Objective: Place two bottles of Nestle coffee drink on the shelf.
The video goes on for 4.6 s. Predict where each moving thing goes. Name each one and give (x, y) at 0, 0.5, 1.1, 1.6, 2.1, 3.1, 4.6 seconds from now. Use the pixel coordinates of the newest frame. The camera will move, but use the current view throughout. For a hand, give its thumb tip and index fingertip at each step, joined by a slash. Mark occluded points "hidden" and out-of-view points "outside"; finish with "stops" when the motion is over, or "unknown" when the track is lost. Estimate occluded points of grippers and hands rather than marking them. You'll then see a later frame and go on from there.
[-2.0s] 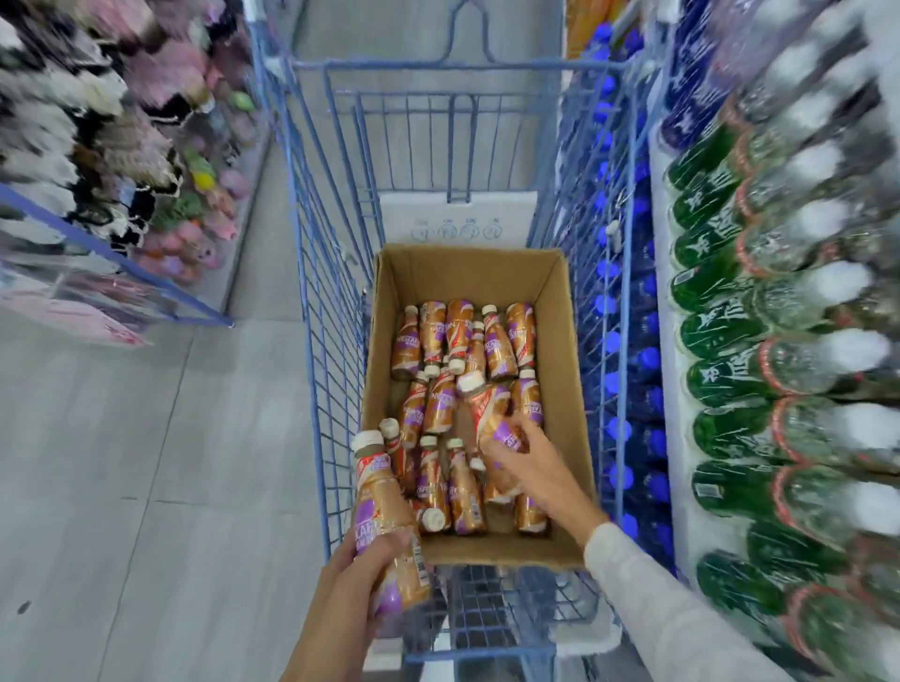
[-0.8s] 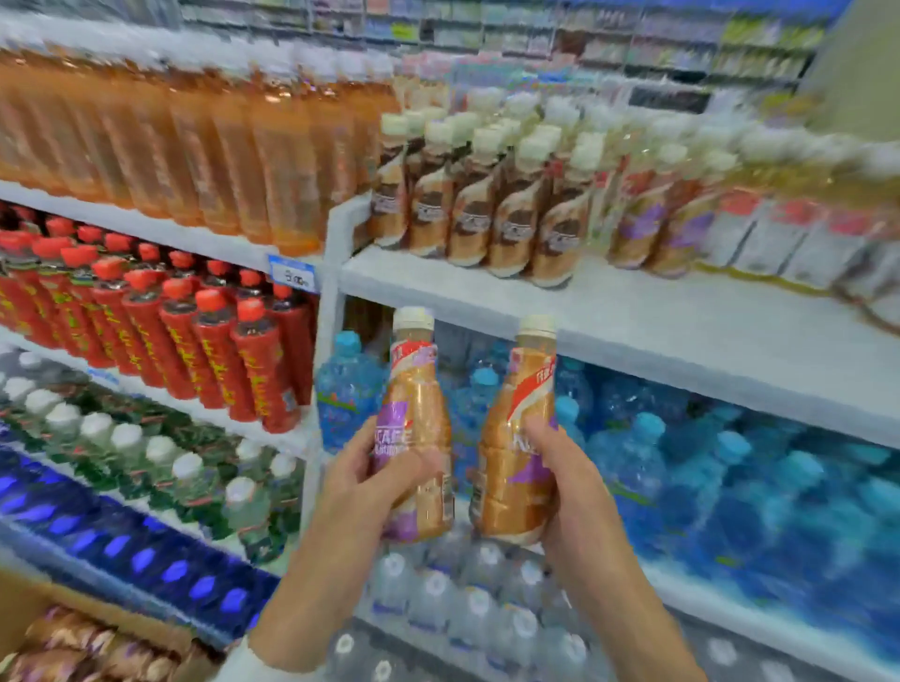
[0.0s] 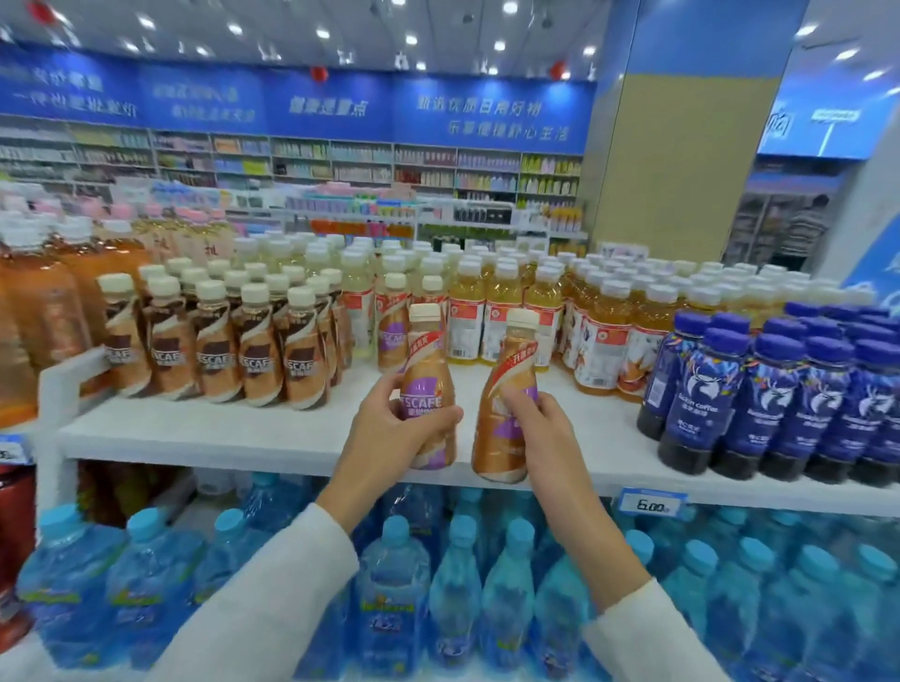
Nescafe bottle with purple label: (426, 389) (425, 378) (424, 378) (433, 376) (435, 374) (469, 327) (465, 330)
Nescafe bottle with purple label: (508, 398) (481, 379) (478, 380) (476, 376) (477, 374) (503, 330) (500, 330)
left hand: (462, 411)/(426, 379) (458, 399)/(423, 363) (436, 435)/(413, 383) (445, 429)/(419, 385) (451, 417)/(421, 380) (478, 358)/(451, 352) (436, 322)/(419, 306)
right hand: (505, 384)/(503, 390) (470, 380)/(483, 375) (459, 423)/(490, 383) (453, 426)/(487, 387) (457, 424)/(490, 388) (484, 366)/(512, 346) (482, 361)/(511, 342)

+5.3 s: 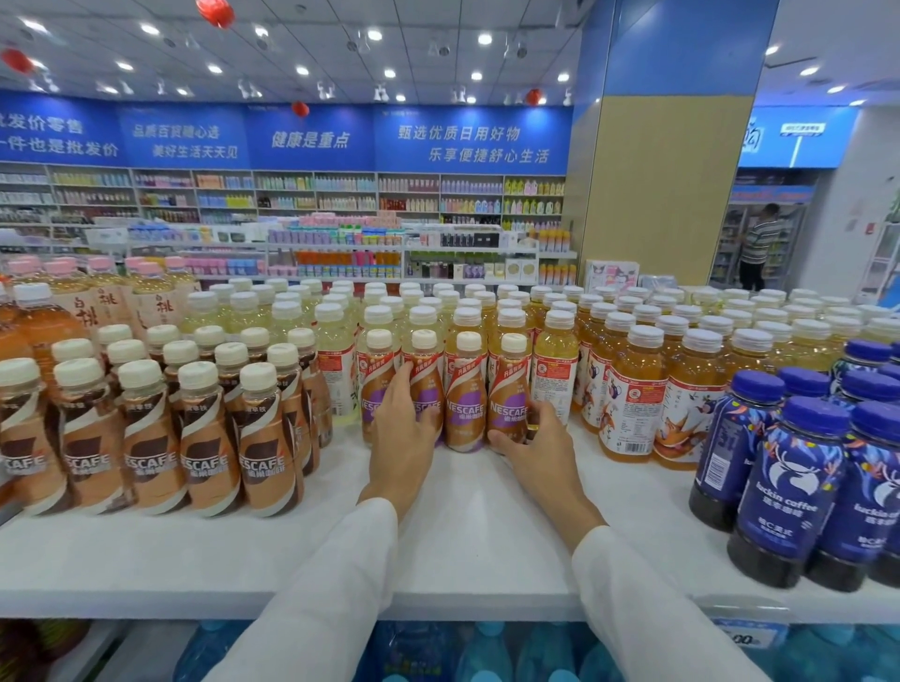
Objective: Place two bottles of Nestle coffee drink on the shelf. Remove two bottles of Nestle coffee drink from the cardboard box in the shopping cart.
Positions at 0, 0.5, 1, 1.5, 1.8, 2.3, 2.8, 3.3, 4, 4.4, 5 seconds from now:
left hand: (433, 406)/(405, 361) (429, 406)/(405, 369) (484, 402)/(447, 358) (481, 403)/(446, 359) (482, 406)/(447, 361) (420, 479)/(408, 451) outside unknown
right hand: (490, 428)/(522, 400) (489, 431)/(521, 402) (486, 433)/(518, 403) (487, 432)/(518, 404) (486, 431)/(517, 402) (528, 486)/(539, 460) outside/(429, 640) outside unknown

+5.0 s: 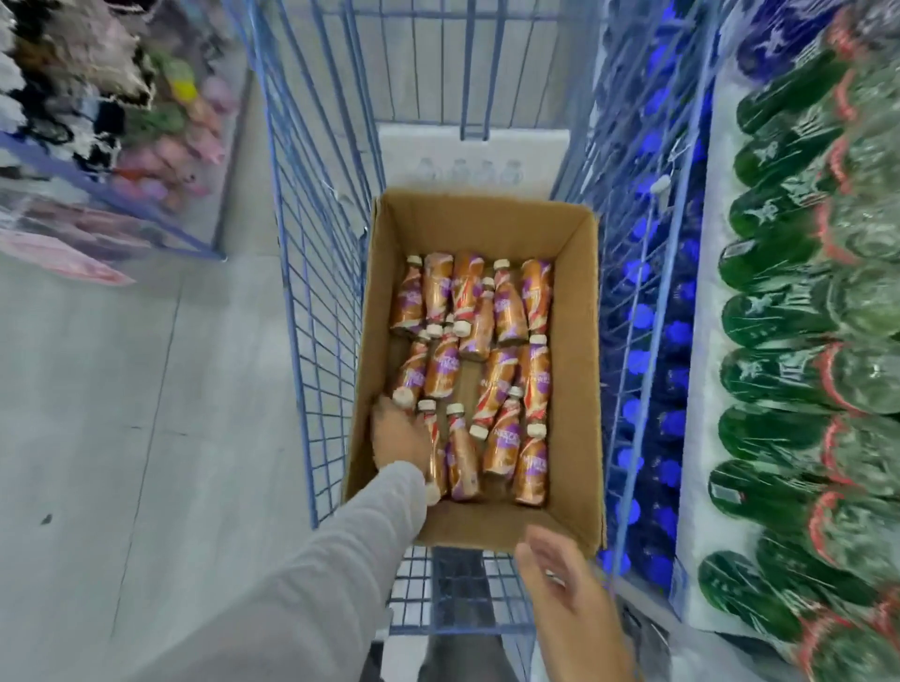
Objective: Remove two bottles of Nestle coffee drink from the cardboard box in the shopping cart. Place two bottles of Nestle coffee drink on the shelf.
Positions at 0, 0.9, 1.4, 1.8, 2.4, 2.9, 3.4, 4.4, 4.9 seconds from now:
Nescafe bottle with purple label: (388, 436) (390, 431) (348, 447) (343, 457) (405, 611) outside hidden hidden hidden
Nescafe bottle with purple label: (443, 366) (443, 366) (446, 354) (446, 380) (546, 547) outside hidden hidden hidden
left hand: (423, 413)/(392, 402) (412, 441)/(387, 417) (358, 449)/(349, 432) (357, 459)/(343, 439) (445, 626)/(433, 579) outside unknown
right hand: (510, 548)/(513, 534) (458, 398)/(465, 398) (420, 361)/(450, 366) (426, 387)/(445, 384) (514, 602)/(531, 506) outside unknown

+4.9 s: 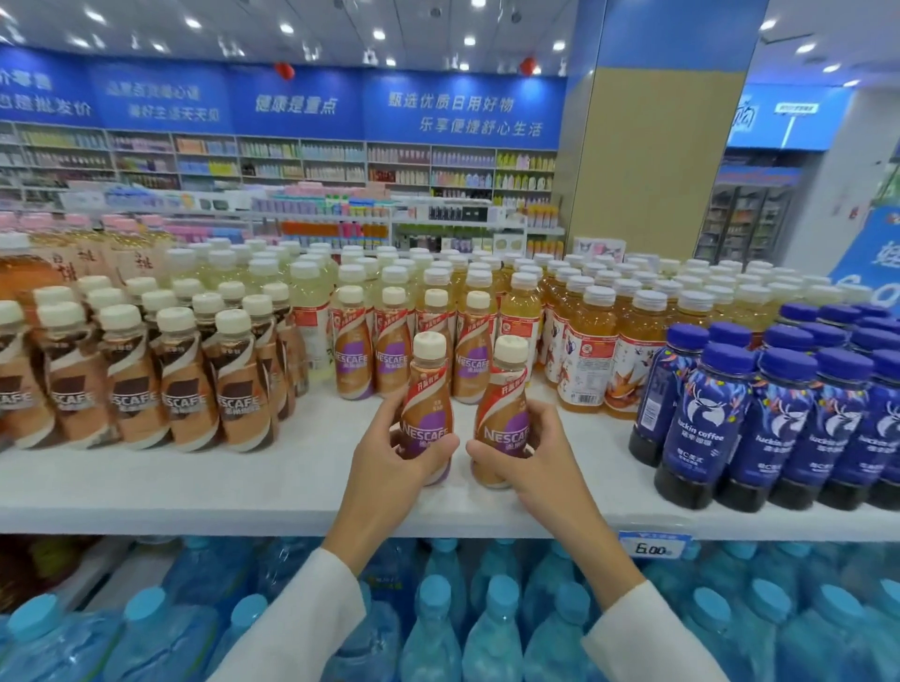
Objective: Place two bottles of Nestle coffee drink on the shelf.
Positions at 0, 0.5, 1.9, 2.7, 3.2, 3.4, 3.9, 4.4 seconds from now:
Nescafe bottle with purple label: (426, 409) (439, 408) (413, 405) (335, 363) stops
Nescafe bottle with purple label: (503, 412) (494, 411) (514, 351) stops
left hand: (456, 435)/(418, 386) (460, 453)/(425, 406) (431, 445)/(397, 406) (357, 395)/(337, 371) (354, 394)/(328, 366) (351, 393)/(331, 365) (354, 394)/(327, 367) (313, 448)/(315, 424)
right hand: (469, 448)/(508, 403) (466, 462)/(507, 419) (499, 380)/(526, 355) (495, 382)/(523, 355) (496, 381)/(525, 354) (496, 382)/(525, 355) (496, 382)/(524, 355) (516, 433)/(536, 405)

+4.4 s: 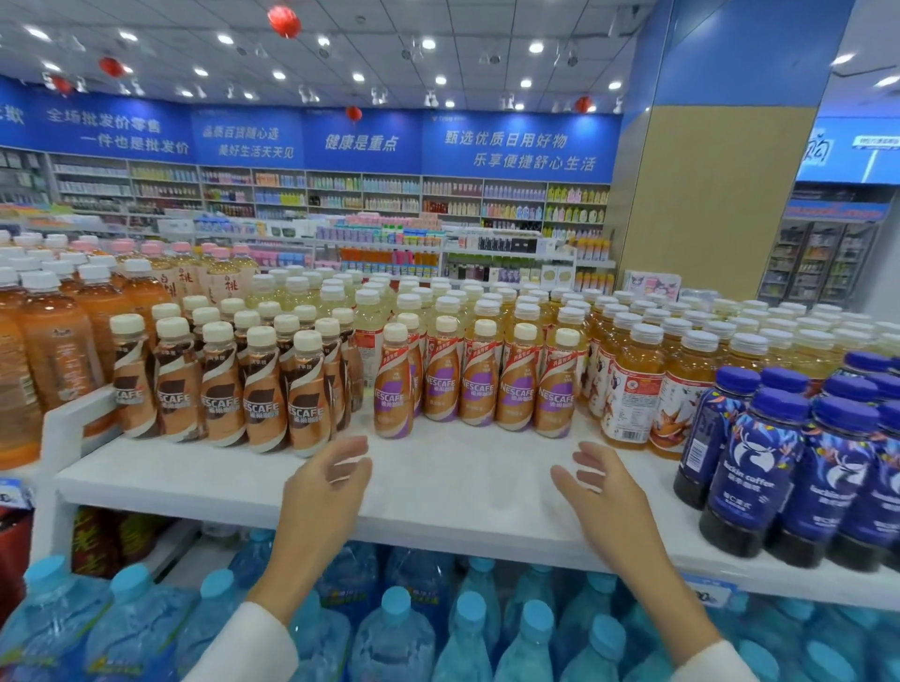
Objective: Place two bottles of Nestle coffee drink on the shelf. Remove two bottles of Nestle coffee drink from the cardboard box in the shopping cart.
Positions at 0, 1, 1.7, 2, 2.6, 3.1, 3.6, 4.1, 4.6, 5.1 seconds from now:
left hand: (367, 459)/(370, 437) outside unknown
right hand: (556, 462)/(577, 437) outside outside outside outside outside outside outside outside outside

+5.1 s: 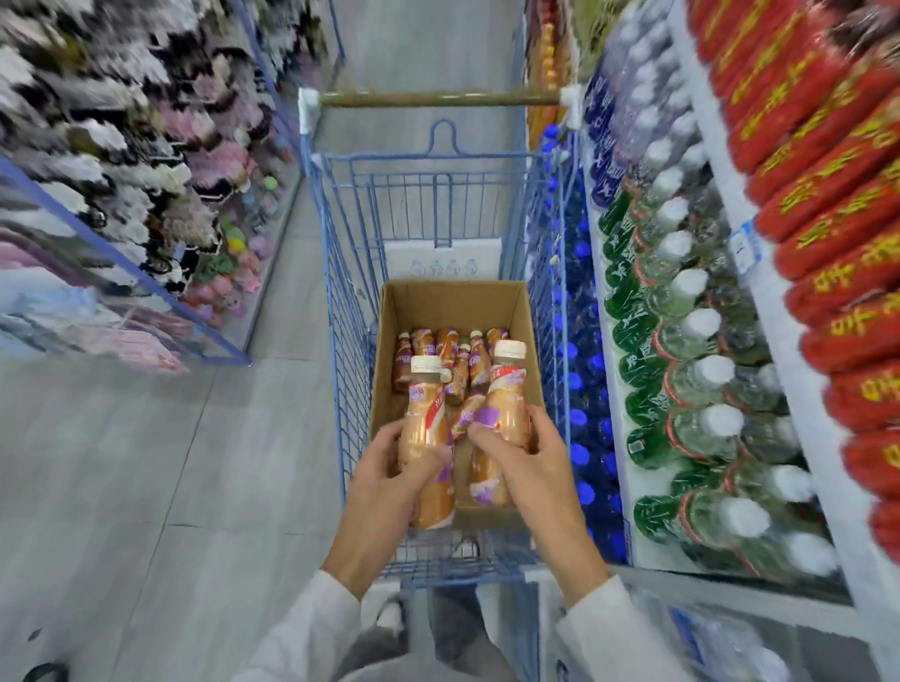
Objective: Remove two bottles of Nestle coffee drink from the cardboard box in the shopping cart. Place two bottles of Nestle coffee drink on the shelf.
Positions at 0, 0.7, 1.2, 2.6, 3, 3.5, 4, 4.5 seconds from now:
Nescafe bottle with purple label: (426, 443) outside hidden hidden hidden hidden hidden hidden
Nescafe bottle with purple label: (501, 426) outside hidden hidden hidden hidden hidden hidden
left hand: (448, 449)/(434, 421) outside unknown
right hand: (472, 430)/(501, 402) outside unknown

